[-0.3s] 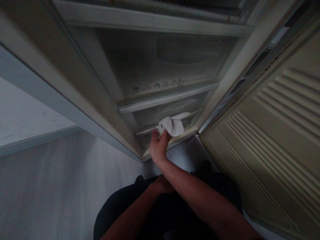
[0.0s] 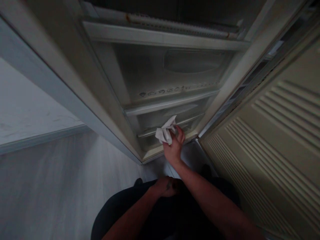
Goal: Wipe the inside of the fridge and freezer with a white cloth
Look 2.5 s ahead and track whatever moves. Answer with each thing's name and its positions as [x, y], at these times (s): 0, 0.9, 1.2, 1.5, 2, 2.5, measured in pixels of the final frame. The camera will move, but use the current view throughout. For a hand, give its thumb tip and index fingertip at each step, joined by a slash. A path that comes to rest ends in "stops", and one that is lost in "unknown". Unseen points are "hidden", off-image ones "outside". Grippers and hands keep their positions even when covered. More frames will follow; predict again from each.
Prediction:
white cloth: [166, 131] [211, 117] [198, 70] [198, 71] [186, 91] hidden
translucent plastic freezer drawer: [171, 71] [171, 71] [171, 71] [169, 79] [169, 82] [169, 105]
left hand: [180, 192]/[176, 190] [174, 170]/[175, 168] [172, 172]/[173, 172] [170, 171]/[172, 170] [170, 173]/[172, 171] [172, 170]/[174, 168]
right hand: [164, 140]/[165, 131] [208, 120]/[208, 112] [204, 72]/[200, 56] [204, 73]/[197, 61] [196, 93]/[189, 85] unknown

